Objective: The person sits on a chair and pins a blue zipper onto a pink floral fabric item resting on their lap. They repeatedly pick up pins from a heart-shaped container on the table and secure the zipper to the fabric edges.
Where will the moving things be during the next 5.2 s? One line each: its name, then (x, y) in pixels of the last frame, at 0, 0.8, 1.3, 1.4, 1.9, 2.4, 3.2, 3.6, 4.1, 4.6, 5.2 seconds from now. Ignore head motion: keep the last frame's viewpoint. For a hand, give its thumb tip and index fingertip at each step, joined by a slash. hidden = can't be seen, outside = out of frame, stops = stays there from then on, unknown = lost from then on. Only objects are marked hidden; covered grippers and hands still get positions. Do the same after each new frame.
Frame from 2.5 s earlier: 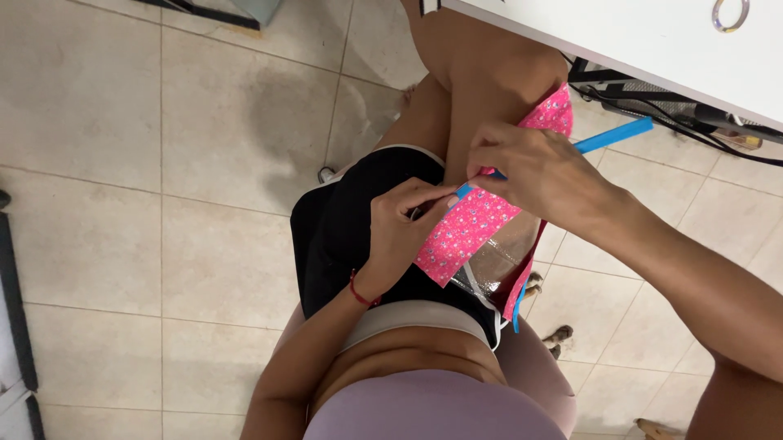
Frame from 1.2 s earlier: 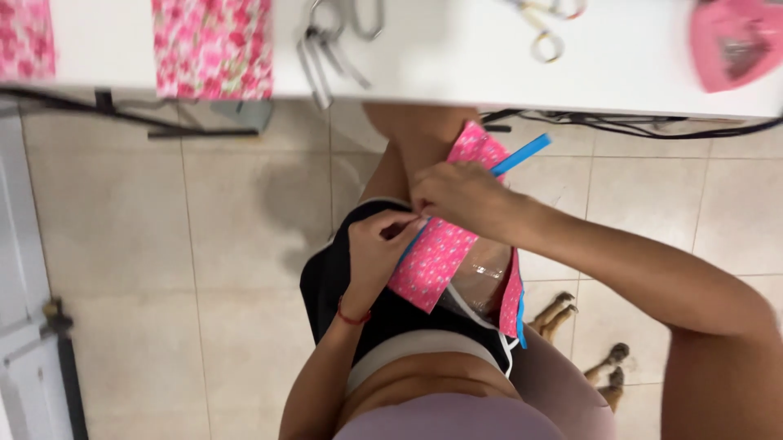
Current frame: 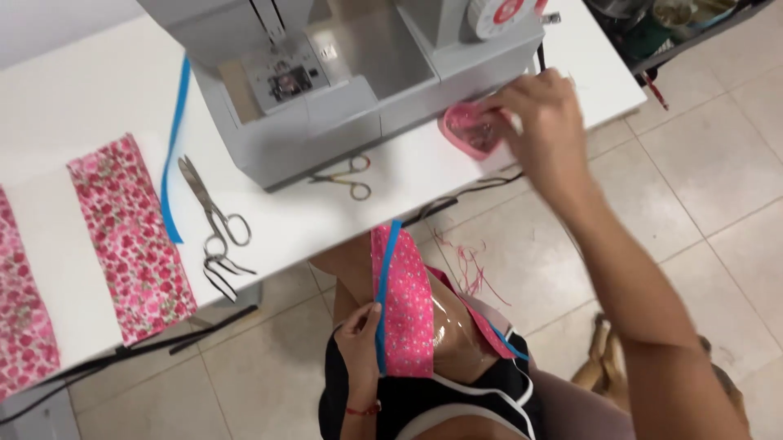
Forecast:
pink floral fabric piece with clear plastic panel: (414, 312) (409, 308) (409, 305) (407, 305) (404, 303) (405, 305) (392, 319) (391, 323) (394, 333) (394, 322) (401, 320)
right hand: (480, 115)/(481, 101) (481, 115)/(479, 113) (414, 170)/(412, 165) (400, 167)/(412, 170) (423, 162)/(412, 150) (426, 165)/(416, 163) (386, 303)/(381, 300) (387, 305)/(382, 304) (384, 310)/(379, 306) (381, 304)/(375, 303) (386, 303)/(381, 303)

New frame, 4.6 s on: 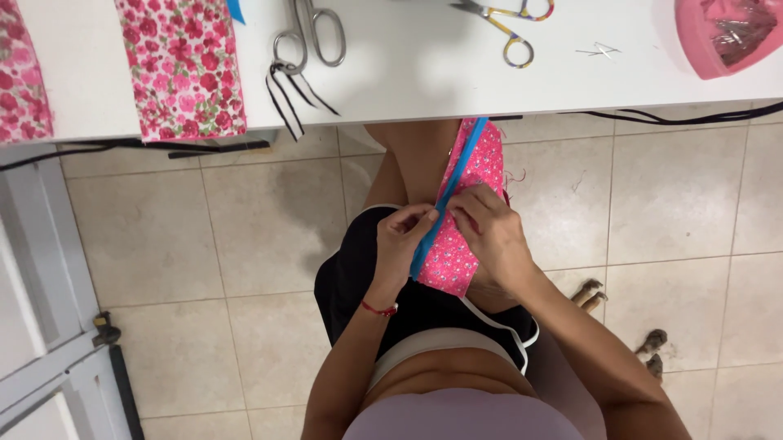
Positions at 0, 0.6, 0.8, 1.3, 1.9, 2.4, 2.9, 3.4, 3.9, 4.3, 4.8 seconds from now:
pink floral fabric piece with clear plastic panel: (455, 232) (463, 233) (462, 234) (460, 233) (457, 224) (466, 216) (468, 213) (467, 213) (465, 215) stops
left hand: (440, 213)/(438, 211) (436, 217)/(438, 214) (440, 216)/(442, 213) (423, 209)/(422, 201) (445, 187)/(439, 183) (443, 189)/(439, 186) (446, 191)/(442, 186) (443, 192)/(439, 186) (440, 211)/(431, 197) (449, 184)/(437, 173) (430, 177)/(427, 173)
right hand: (451, 209)/(444, 205) (457, 210)/(451, 207) (456, 211)/(451, 208) (447, 208)/(447, 201) (457, 190)/(444, 176) (450, 171)/(449, 167) (438, 170)/(440, 159) (444, 177)/(452, 168) (435, 172)/(442, 160) (436, 166)/(427, 158) (429, 155)/(418, 169)

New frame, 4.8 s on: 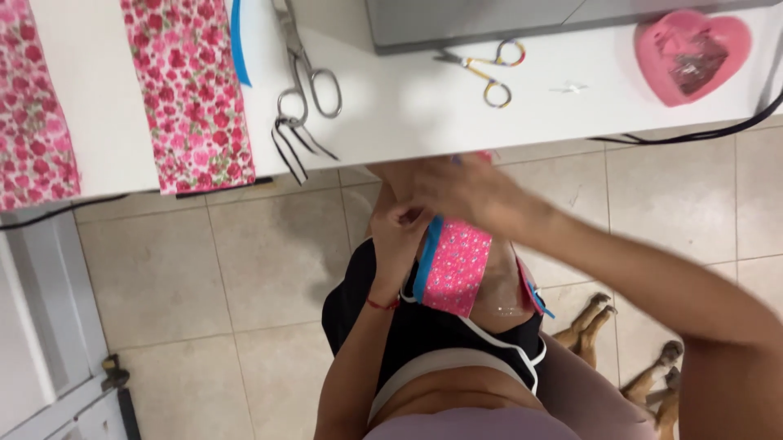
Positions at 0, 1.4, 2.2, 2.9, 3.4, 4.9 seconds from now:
left hand: (428, 207)/(426, 203) (441, 208)/(441, 205) (442, 208)/(438, 205) (443, 211)/(442, 210) (444, 213)/(439, 206) (441, 230)/(431, 218)
right hand: (426, 190)/(417, 203) (580, 118)/(586, 117) (459, 206)/(454, 202) (456, 208)/(451, 204) stops

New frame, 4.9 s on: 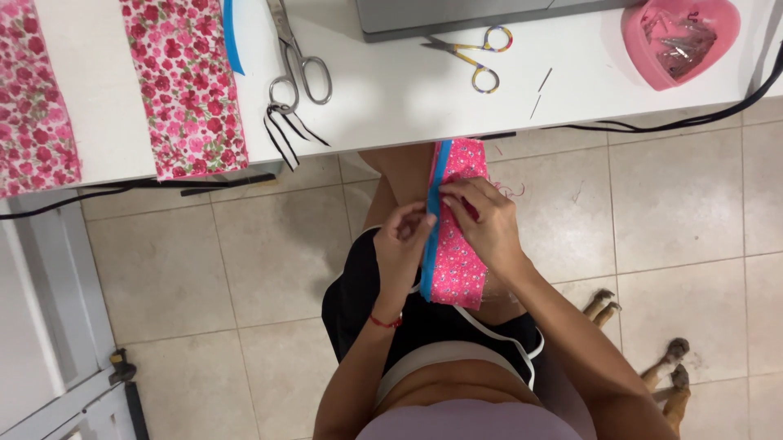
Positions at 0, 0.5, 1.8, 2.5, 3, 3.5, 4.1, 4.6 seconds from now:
pink floral fabric piece with clear plastic panel: (459, 238) (468, 245) (443, 250) (446, 250) (447, 250) (458, 242) stops
blue zipper strip: (433, 210) (438, 227) (418, 238) (420, 236) (419, 237) (424, 236) (429, 231) (429, 232)
left hand: (434, 217)/(424, 205) (447, 248)/(438, 245) (418, 213)/(414, 207) (414, 205)/(411, 197) (413, 212)/(414, 208) (419, 215)/(420, 203) (427, 206)/(426, 188) (427, 208)/(425, 188)
right hand: (444, 197)/(438, 190) (448, 190)/(442, 174) (405, 202)/(414, 160) (407, 191)/(410, 167) (407, 191)/(421, 174) (506, 160)/(513, 157) (524, 175)/(517, 174) (439, 193)/(434, 191)

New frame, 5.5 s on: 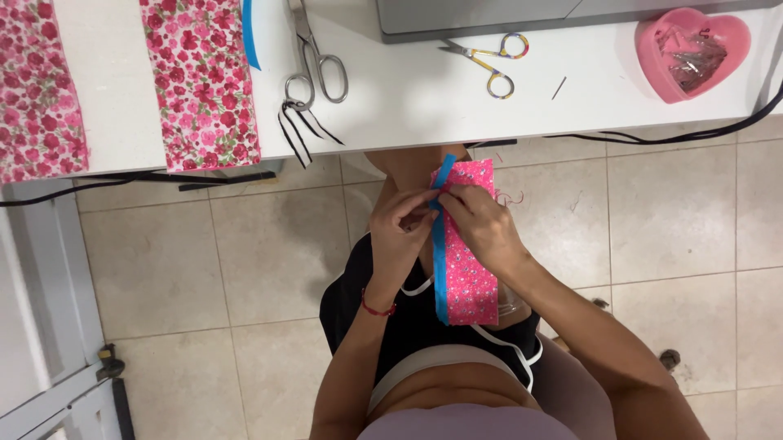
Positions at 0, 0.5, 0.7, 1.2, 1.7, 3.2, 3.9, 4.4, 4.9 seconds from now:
left hand: (436, 210)/(437, 189) (432, 206)/(417, 185) (432, 206)/(416, 192) (434, 208)/(417, 197) (439, 206)/(421, 196) (427, 170)/(424, 167) stops
right hand: (450, 201)/(442, 200) (445, 200)/(439, 197) (445, 199)/(438, 198) (445, 199)/(438, 198) (447, 199)/(441, 198) (463, 191)/(458, 183) (564, 92)/(569, 91) (599, 49)/(586, 49) (480, 194)/(472, 162)

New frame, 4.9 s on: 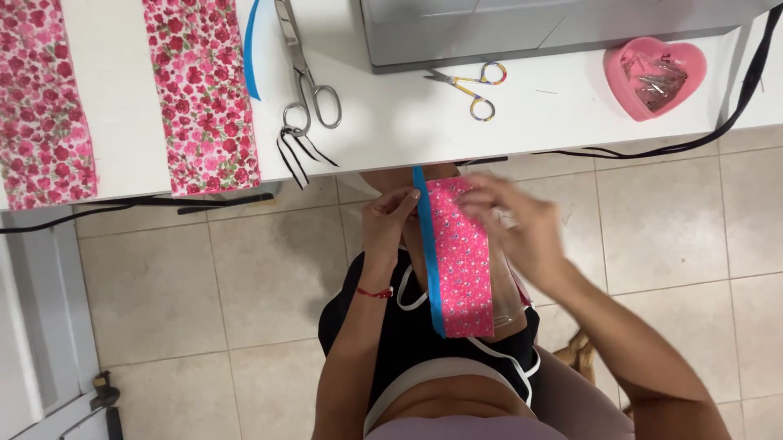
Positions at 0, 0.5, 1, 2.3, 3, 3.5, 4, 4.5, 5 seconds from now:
pink floral fabric piece with clear plastic panel: (461, 257) (461, 263) (462, 262) (462, 269) (459, 271) (468, 269) (537, 322) (643, 390) outside
blue zipper strip: (428, 249) (429, 251) (430, 252) (432, 255) (431, 254) (433, 256) (524, 302) (680, 350) outside
left hand: (421, 191)/(419, 189) (418, 192)/(416, 189) (419, 194)/(417, 187) (419, 197)/(418, 191) (416, 197)/(416, 191) (439, 216)/(430, 207) (542, 292)/(535, 253) (480, 353)/(478, 338) outside/(346, 422)
right hand: (470, 211)/(461, 182) (434, 192)/(426, 190) (436, 193)/(428, 195) (431, 198)/(427, 197) (420, 201)/(425, 197) (437, 200)/(443, 180) (556, 284)/(569, 265) outside outside

